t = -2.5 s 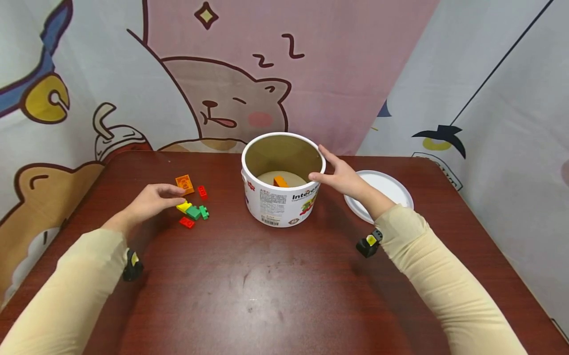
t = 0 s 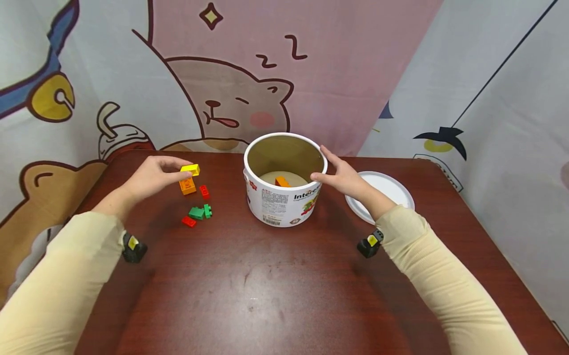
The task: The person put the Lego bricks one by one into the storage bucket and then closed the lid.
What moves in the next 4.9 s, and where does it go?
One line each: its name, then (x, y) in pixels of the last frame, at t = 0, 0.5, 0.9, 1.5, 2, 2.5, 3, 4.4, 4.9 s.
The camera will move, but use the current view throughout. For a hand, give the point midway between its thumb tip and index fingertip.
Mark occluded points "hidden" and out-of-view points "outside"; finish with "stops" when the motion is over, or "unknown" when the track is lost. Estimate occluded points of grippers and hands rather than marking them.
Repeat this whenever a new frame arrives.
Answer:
yellow Lego brick: (190, 170) (207, 155) (234, 148) (262, 147) (274, 153) hidden hidden hidden hidden
left hand: (198, 171) (215, 157) (242, 148) (270, 148) (281, 154) (279, 147) (221, 145) (189, 179) (188, 188)

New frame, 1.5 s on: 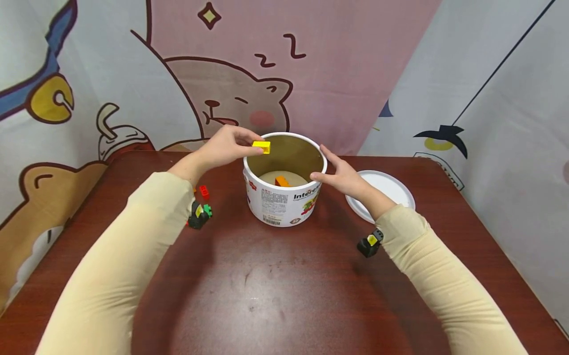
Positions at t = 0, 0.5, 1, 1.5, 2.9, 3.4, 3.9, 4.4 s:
yellow Lego brick: (261, 147) (273, 153) hidden hidden hidden hidden hidden hidden
large orange Lego brick: (187, 184) (187, 184) (187, 184) (187, 184) (187, 185) (185, 184) (181, 177) (183, 164)
left hand: (269, 147) (280, 154) (278, 147) (221, 145) (189, 179) (188, 188) (184, 179) (187, 167)

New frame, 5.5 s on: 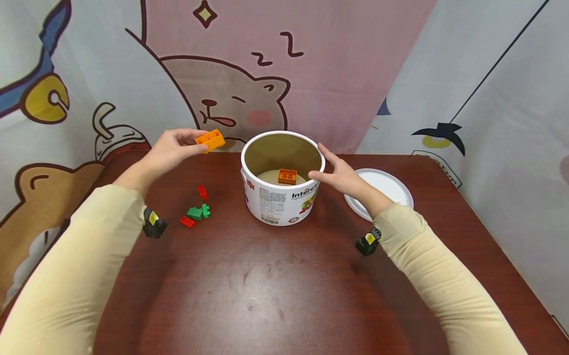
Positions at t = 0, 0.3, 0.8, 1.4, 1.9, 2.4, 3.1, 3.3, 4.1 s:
large orange Lego brick: (210, 140) (224, 135) (254, 136) (283, 154) hidden hidden hidden hidden hidden
red Lego brick: (202, 191) (202, 191) (202, 191) (202, 191) (202, 191) (202, 191) (204, 193) (205, 196) (200, 175)
left hand: (214, 141) (229, 136) (258, 136) (285, 153) (270, 148) (219, 158) (208, 193) (208, 196) (203, 176)

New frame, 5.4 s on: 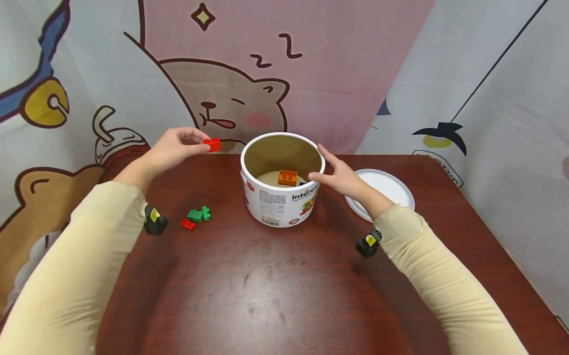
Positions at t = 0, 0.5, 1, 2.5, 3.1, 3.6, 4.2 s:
red Lego brick: (212, 145) (238, 139) (265, 143) (282, 184) stops
left hand: (215, 145) (241, 139) (268, 144) (225, 156) (199, 192) (201, 207) (203, 211)

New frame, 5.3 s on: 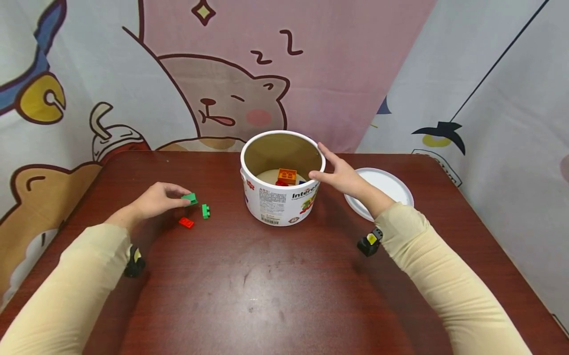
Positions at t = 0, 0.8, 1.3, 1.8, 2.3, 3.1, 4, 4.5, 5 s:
green Lego brick: (189, 199) (187, 177) (192, 159) (207, 147) (237, 138) (272, 148) (270, 179) stops
left hand: (196, 200) (194, 176) (199, 159) (214, 145) (244, 137) (280, 147) (243, 148) (215, 176) (211, 199)

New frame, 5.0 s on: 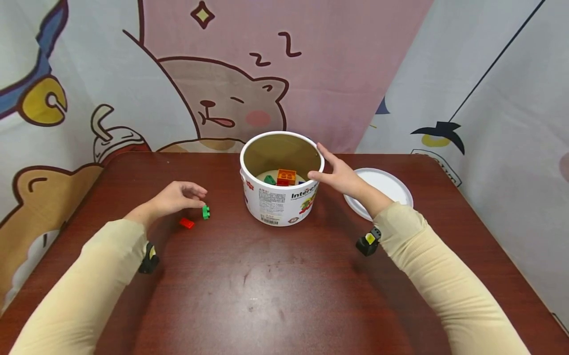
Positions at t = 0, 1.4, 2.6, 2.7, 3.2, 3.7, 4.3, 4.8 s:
narrow light green Lego brick: (206, 212) (207, 202) (215, 154) (219, 152) (243, 145) (267, 139) (280, 155) (274, 181)
left hand: (211, 200) (212, 199) (220, 152) (224, 148) (249, 140) (276, 140) (285, 145) (253, 149)

